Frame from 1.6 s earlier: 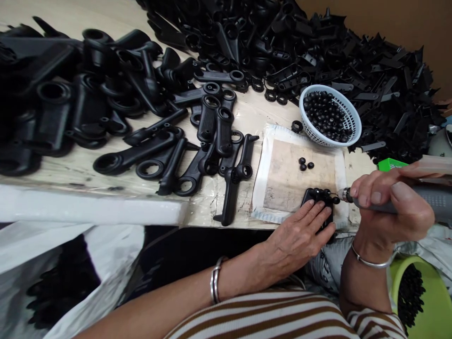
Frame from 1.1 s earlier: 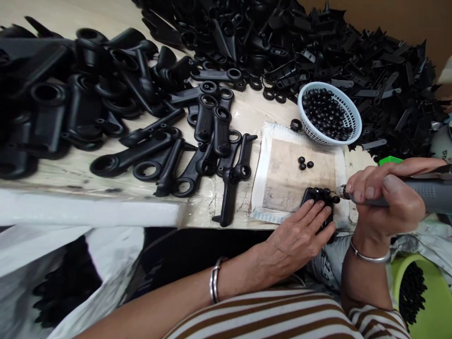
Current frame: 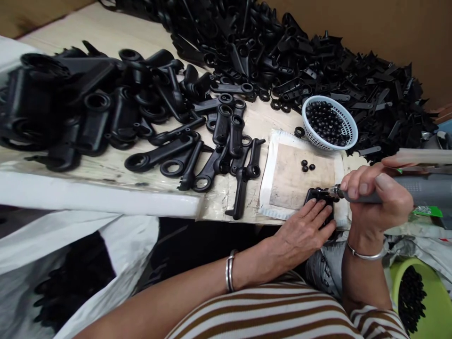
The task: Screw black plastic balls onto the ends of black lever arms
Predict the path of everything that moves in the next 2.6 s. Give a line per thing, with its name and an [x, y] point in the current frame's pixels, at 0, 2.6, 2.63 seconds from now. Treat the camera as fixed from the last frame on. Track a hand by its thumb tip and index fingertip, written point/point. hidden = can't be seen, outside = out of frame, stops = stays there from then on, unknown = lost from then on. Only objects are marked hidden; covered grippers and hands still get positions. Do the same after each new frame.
bunch of black lever arms with balls: [319, 200] [324, 220] [324, 220]
left hand: [326, 229]/[333, 221] [336, 211]/[331, 195] [335, 209]/[329, 196]

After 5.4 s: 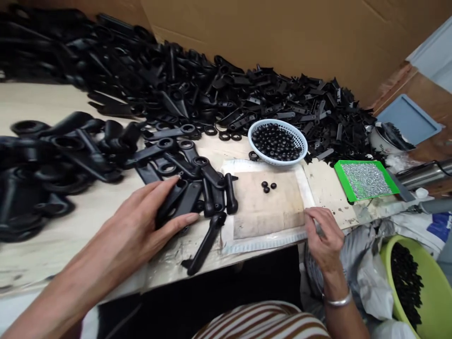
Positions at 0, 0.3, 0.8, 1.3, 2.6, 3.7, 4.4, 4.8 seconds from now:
black hooked lever arm: [231, 193] [231, 193] [231, 193] [231, 193] [303, 211] [299, 210] [291, 218] [291, 218]
black lever arm: [206, 244] [206, 244] [216, 231] [249, 223] [256, 204] [290, 219] [287, 224] [287, 224]
black lever arm: hidden hidden hidden hidden hidden hidden [222, 195] [252, 190]
left hand: [192, 209]/[184, 178] [184, 224]/[179, 205] [212, 253]/[225, 240] [239, 233]/[251, 221] [249, 200]/[251, 186] [288, 243]/[291, 226] [225, 225]/[227, 206] [218, 219]/[224, 206]
right hand: [308, 218]/[302, 213] [324, 217]/[322, 211] [276, 197]/[274, 182] [270, 195]/[263, 182] [305, 224]/[307, 211] [316, 226]/[311, 211] [226, 199]/[220, 188] [281, 197]/[272, 192]

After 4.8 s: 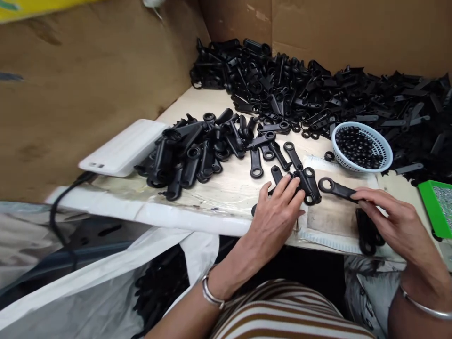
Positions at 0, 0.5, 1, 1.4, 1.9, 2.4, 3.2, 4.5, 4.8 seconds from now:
black lever arm: [338, 189] [341, 229] [345, 229] [349, 225] stops
black lever arm: hidden hidden [319, 192] [322, 202] [341, 221] [339, 226] [317, 224] [336, 216] [336, 216]
black lever arm: hidden [318, 181] [318, 181] [318, 181] [318, 181] [328, 186] hidden [324, 219] [324, 219]
black lever arm: hidden hidden hidden hidden [292, 199] hidden hidden [309, 204] [309, 205]
left hand: [298, 205]/[304, 196] [309, 199]/[311, 204] [316, 193]/[324, 194] [322, 205]/[317, 193] [317, 215]/[322, 209] [322, 181]/[320, 188] [319, 191]/[316, 200] [298, 229]/[313, 216] [305, 236]/[316, 220]
right hand: [360, 203]/[350, 196] [355, 212]/[343, 222] [361, 214]/[344, 223] [368, 210]/[356, 204] [363, 213]/[353, 209] [355, 209]/[342, 206] [341, 207]/[331, 209] [403, 215]/[398, 207] [396, 236]/[390, 226]

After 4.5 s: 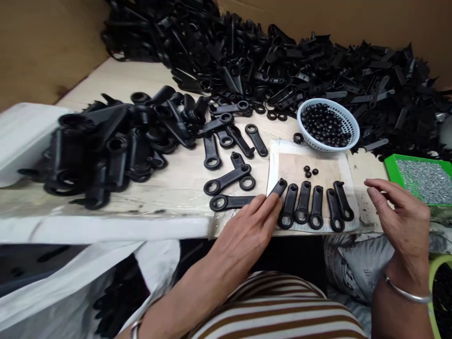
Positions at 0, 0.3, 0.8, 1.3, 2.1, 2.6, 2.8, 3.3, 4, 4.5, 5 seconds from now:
handful of black plastic balls: hidden hidden hidden hidden hidden [321, 128] [328, 117] [311, 164] [314, 170] stops
black plastic ball: hidden hidden hidden hidden hidden hidden hidden hidden [333, 166] [331, 168] [357, 177]
left hand: [265, 219]/[283, 204] [276, 225]/[288, 207] [288, 225]/[290, 210] [289, 225]/[290, 210] [292, 228]/[292, 213] [296, 233]/[293, 214] [292, 229]/[292, 215] [290, 228]/[291, 215] [290, 228]/[290, 215] [300, 231]/[299, 219] [346, 240]/[351, 228]
right hand: [369, 191]/[365, 183] [364, 211]/[359, 203] [348, 218]/[345, 207] [352, 211]/[349, 202] [315, 140]/[309, 128] [319, 132]/[314, 133] [322, 120]/[320, 123] [312, 172]/[306, 173] [339, 164]/[325, 162] [333, 171]/[326, 167] [361, 179]/[350, 175]

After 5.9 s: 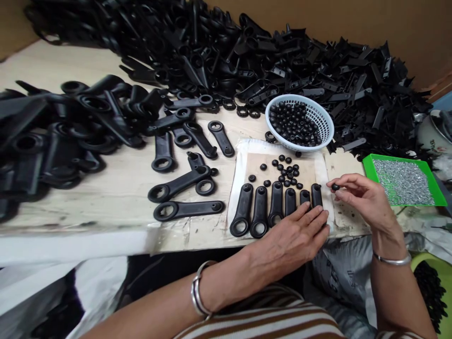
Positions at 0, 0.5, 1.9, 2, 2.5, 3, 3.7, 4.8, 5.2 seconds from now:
black plastic ball: [335, 187] [329, 188] [321, 188] [321, 188] [324, 186] [326, 186] hidden hidden hidden
black plastic ball: hidden hidden hidden hidden hidden hidden [314, 177] [315, 192] [311, 190]
left hand: [319, 236]/[325, 229] [318, 234]/[325, 230] [317, 234]/[325, 230] [317, 234]/[325, 230] [309, 230]/[318, 222] [312, 233]/[319, 224] [311, 233]/[320, 219] stops
right hand: [335, 194]/[335, 186] [328, 192]/[330, 184] [325, 191]/[318, 189] [325, 192]/[319, 183] [327, 193]/[322, 179] [325, 194]/[319, 179] [314, 182]/[309, 177] [318, 196]/[311, 190] [322, 197]/[308, 195]

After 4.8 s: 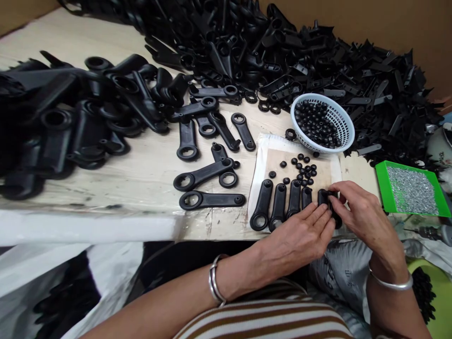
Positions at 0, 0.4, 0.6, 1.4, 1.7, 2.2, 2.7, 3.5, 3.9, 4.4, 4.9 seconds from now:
black plastic ball: hidden hidden hidden [314, 166] [315, 172] [326, 186] [320, 189] hidden hidden hidden hidden
left hand: [325, 231]/[333, 219] [325, 232]/[333, 219] [326, 232]/[333, 219] [314, 231]/[317, 217] [314, 232]/[317, 217] [313, 230]/[318, 216] [314, 232]/[319, 218] [311, 232]/[317, 216] [309, 230]/[318, 218] [312, 231]/[320, 220] [295, 223]/[301, 214]
right hand: [334, 197]/[327, 191] [338, 199]/[324, 195] [338, 201]/[324, 198] [317, 174]/[315, 171] [319, 175]/[317, 172] [329, 190]/[326, 184] [324, 193]/[314, 186] [316, 194]/[307, 193] [341, 195]/[334, 177] [335, 192]/[326, 183] [311, 176]/[310, 174]

